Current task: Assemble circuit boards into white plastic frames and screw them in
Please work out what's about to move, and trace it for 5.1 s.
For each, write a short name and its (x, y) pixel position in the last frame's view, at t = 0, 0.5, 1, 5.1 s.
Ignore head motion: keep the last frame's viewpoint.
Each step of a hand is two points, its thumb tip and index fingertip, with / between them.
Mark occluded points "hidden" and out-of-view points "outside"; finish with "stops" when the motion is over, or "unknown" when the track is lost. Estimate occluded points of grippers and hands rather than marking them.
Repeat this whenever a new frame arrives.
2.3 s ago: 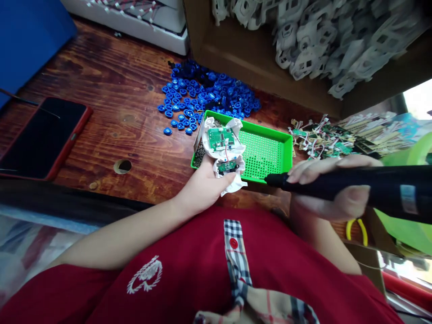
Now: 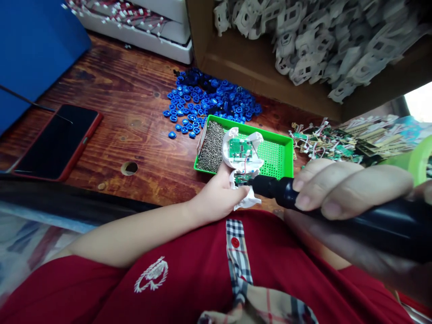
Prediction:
white plastic frame with wired circuit boards: (243, 167) (241, 170) (233, 164) (249, 176)
left hand: (253, 187)/(247, 152) (252, 190)/(244, 154) (246, 180)/(239, 158) (256, 201)/(252, 173)

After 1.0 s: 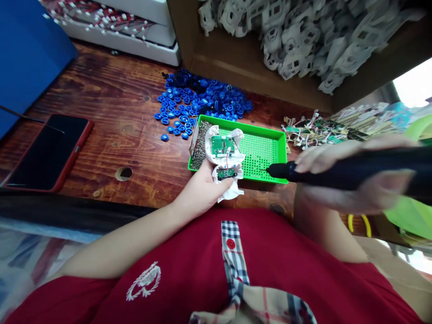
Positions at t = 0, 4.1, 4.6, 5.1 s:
white plastic frame with wired circuit boards: (225, 162) (242, 173) (222, 149) (203, 141)
left hand: (239, 177)/(231, 156) (249, 197)/(245, 169) (231, 165)/(241, 144) (216, 153)/(218, 133)

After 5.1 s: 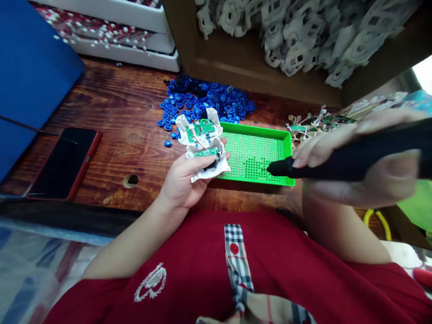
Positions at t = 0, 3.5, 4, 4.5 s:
black electric screwdriver: (358, 157) hidden hidden outside
white plastic frame with wired circuit boards: (204, 147) (246, 178) (240, 180) (254, 184)
left hand: (218, 158)/(219, 137) (248, 197)/(248, 169) (254, 206)/(249, 180) (262, 210)/(257, 181)

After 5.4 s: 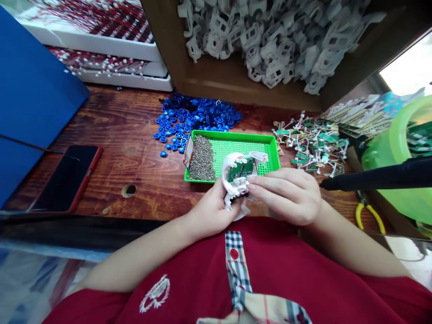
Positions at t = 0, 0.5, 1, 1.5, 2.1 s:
white plastic frame with wired circuit boards: (240, 177) (247, 182) stops
left hand: (246, 200)/(245, 169) (244, 205)/(246, 182) (244, 206)/(250, 182) (244, 206)/(251, 182) (241, 206)/(248, 184)

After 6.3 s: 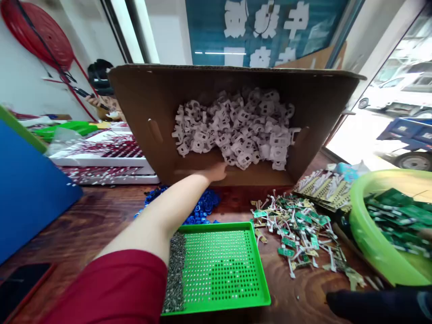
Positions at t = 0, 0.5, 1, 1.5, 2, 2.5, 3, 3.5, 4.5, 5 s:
white plastic frame: hidden (234, 171) (211, 227) outside outside outside outside outside outside outside
left hand: (227, 172)/(226, 167) (229, 175)/(228, 170) (193, 239)/(202, 229) outside outside outside outside/(190, 321) outside outside outside

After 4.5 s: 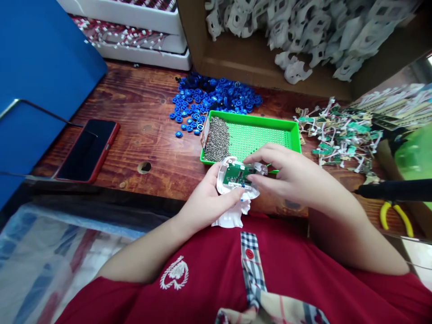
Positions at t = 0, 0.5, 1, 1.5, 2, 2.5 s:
white plastic frame: (234, 191) (226, 189) (214, 198) (217, 178) (224, 167) (231, 169)
green circuit board: (238, 175) (228, 169) (215, 175) (210, 159) (217, 154) (223, 154)
small blue plastic cap: hidden hidden hidden (239, 133) (234, 179) (237, 177)
left hand: (245, 188)/(237, 164) (232, 180)/(233, 166) (214, 199)/(218, 177) (212, 177)/(214, 158) (232, 184)/(229, 157) (231, 176)/(229, 150)
right hand: (252, 178)/(246, 167) (267, 137)/(267, 132) (243, 106)/(248, 106) (242, 140)/(244, 133) (233, 187)/(238, 181) (250, 183)/(242, 175)

